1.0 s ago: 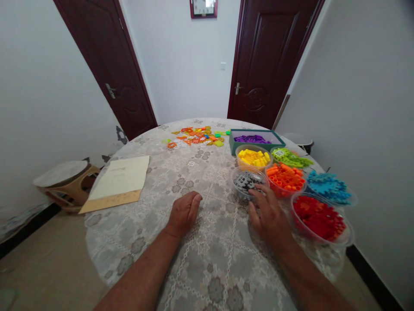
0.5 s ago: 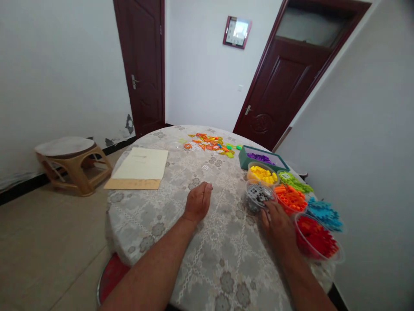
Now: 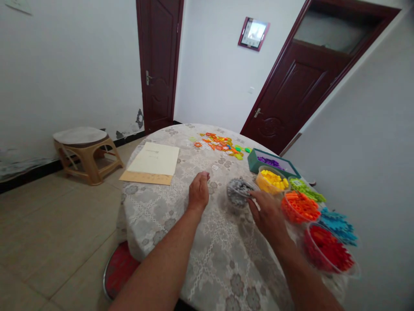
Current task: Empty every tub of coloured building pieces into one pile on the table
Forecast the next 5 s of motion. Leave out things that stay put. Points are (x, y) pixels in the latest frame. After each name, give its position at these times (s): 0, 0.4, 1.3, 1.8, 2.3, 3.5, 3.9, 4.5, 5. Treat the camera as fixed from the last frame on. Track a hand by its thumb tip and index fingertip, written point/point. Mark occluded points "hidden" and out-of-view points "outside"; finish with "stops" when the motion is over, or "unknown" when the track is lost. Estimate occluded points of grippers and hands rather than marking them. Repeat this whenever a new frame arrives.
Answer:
clear plastic tub: (240, 194) (213, 186) (263, 175) (266, 178) (256, 176) (245, 176) (273, 201) stops
grey building pieces: (240, 192) (213, 187) (230, 184) (227, 181) (220, 185) (223, 190) (218, 187) (217, 186) (219, 182)
left hand: (203, 174)/(210, 176) (190, 169)/(201, 173) (219, 184)/(222, 178) (228, 187)/(227, 176) (216, 207)/(220, 196) (229, 201)/(231, 190) (237, 202)/(236, 195) (247, 203)/(250, 195) (238, 197)/(240, 191)
right hand: (249, 200)/(247, 195) (229, 183)/(230, 185) (255, 185)/(256, 181) (257, 185)/(257, 183) (255, 185)/(254, 182) (259, 177)/(257, 176) (279, 199)/(273, 194) (280, 205)/(275, 199) (277, 203)/(271, 199)

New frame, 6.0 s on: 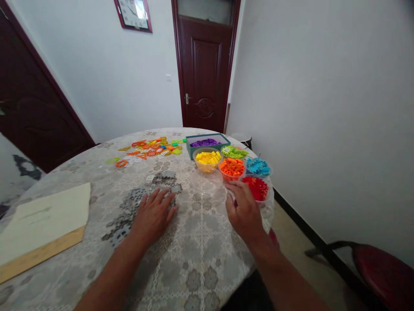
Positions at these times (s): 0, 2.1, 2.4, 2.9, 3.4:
clear plastic tub: (256, 190) (134, 213) (144, 201) (183, 157) (242, 187)
grey building pieces: (139, 206) (171, 208) stops
red building pieces: (256, 188) (136, 212) (147, 205) (150, 207) (154, 202)
left hand: (171, 207)/(173, 196) (118, 232)/(122, 220) (124, 232)/(121, 217) (144, 227)/(147, 211) (164, 204)/(162, 192)
right hand: (232, 195)/(226, 185) (150, 205)/(155, 205) (157, 201)/(161, 200) (186, 175)/(190, 177) (257, 198)/(253, 201)

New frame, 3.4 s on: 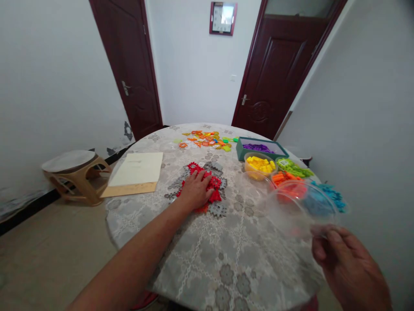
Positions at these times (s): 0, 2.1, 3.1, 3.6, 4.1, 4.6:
clear plastic tub: (301, 207) (304, 240) stops
clear plastic tub: (288, 186) (288, 186) (286, 186) (292, 185) (300, 180) (263, 195)
orange building pieces: (288, 184) (288, 184) (286, 184) (292, 182) (300, 177) (263, 192)
left hand: (211, 189)/(211, 178) (204, 185)/(198, 178) (202, 186)/(197, 180) (205, 190)/(198, 180) (217, 184)/(209, 174) (214, 177)/(208, 169)
right hand: (326, 230)/(317, 230) (326, 209)/(318, 203) (298, 198)/(298, 200) (307, 197)/(306, 196) (320, 201)/(319, 196) (289, 214)/(285, 211)

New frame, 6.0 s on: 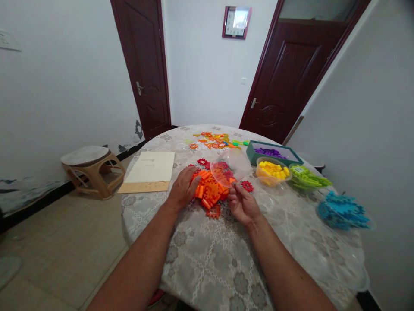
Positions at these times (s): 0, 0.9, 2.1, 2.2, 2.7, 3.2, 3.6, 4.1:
clear plastic tub: (231, 168) (257, 161) (284, 160) (307, 163) (320, 192) (305, 198) (306, 202) (306, 202)
red building pieces: (196, 184) (189, 177) (184, 178) stops
orange building pieces: (210, 188) (218, 186) (213, 184) (212, 181) (212, 179) stops
blue building pieces: (342, 211) (342, 211) (342, 211) (342, 211) (342, 211) (342, 211) (342, 211) (350, 206)
left hand: (199, 178)/(201, 170) (218, 177)/(214, 168) (210, 196)/(206, 185) (210, 195)/(207, 185) (217, 207)/(216, 193) (213, 197)/(213, 185) (215, 204)/(214, 189) (216, 207)/(214, 193)
right hand: (235, 185)/(234, 185) (256, 181)/(251, 182) (294, 186)/(289, 185) (327, 194)/(321, 191) (345, 211)/(341, 211) (326, 212)/(322, 211) (362, 227)/(360, 218) (355, 227)/(354, 222)

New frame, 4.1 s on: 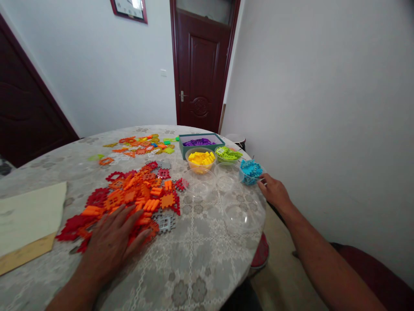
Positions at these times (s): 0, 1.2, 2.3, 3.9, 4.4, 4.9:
clear plastic tub: (250, 174) (102, 214) (135, 175) (273, 172) (257, 172) (251, 173)
orange building pieces: (134, 197) (146, 212) stops
blue building pieces: (250, 171) (104, 208) (106, 206) (123, 191) (123, 188) hidden
left hand: (145, 231)/(143, 215) (129, 224)/(128, 211) (116, 221)/(115, 207) (133, 222)/(132, 206) (134, 214)/(133, 200) unknown
right hand: (259, 182)/(259, 179) (168, 201)/(171, 202) (172, 186)/(171, 189) (287, 184)/(286, 181) (264, 178)/(263, 176) (261, 179)/(260, 172)

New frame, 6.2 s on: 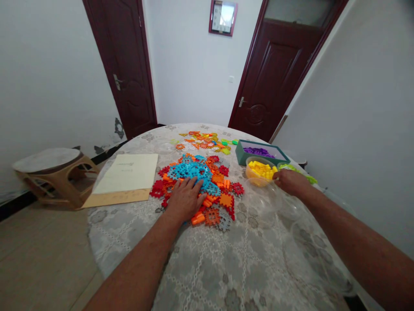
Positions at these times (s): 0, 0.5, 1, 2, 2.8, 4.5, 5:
clear plastic tub: (261, 173) (261, 173) (267, 165) (236, 188) (181, 183) (291, 160) (267, 169)
blue building pieces: (192, 174) (192, 174) (192, 174) (192, 167) (199, 161) stops
yellow building pieces: (261, 171) (261, 171) (267, 164) (236, 186) (180, 186) (200, 169) (199, 169)
left hand: (205, 195)/(203, 183) (207, 195)/(205, 181) (204, 192)/(201, 183) (209, 190)/(206, 181) (151, 176)/(166, 169) (208, 184)/(204, 172) (207, 185)/(202, 173)
right hand: (277, 182)/(274, 181) (277, 178)/(278, 181) (285, 173)/(283, 175) (268, 204)/(259, 197) (200, 192)/(202, 194) (313, 177)/(309, 175) (282, 174)/(281, 174)

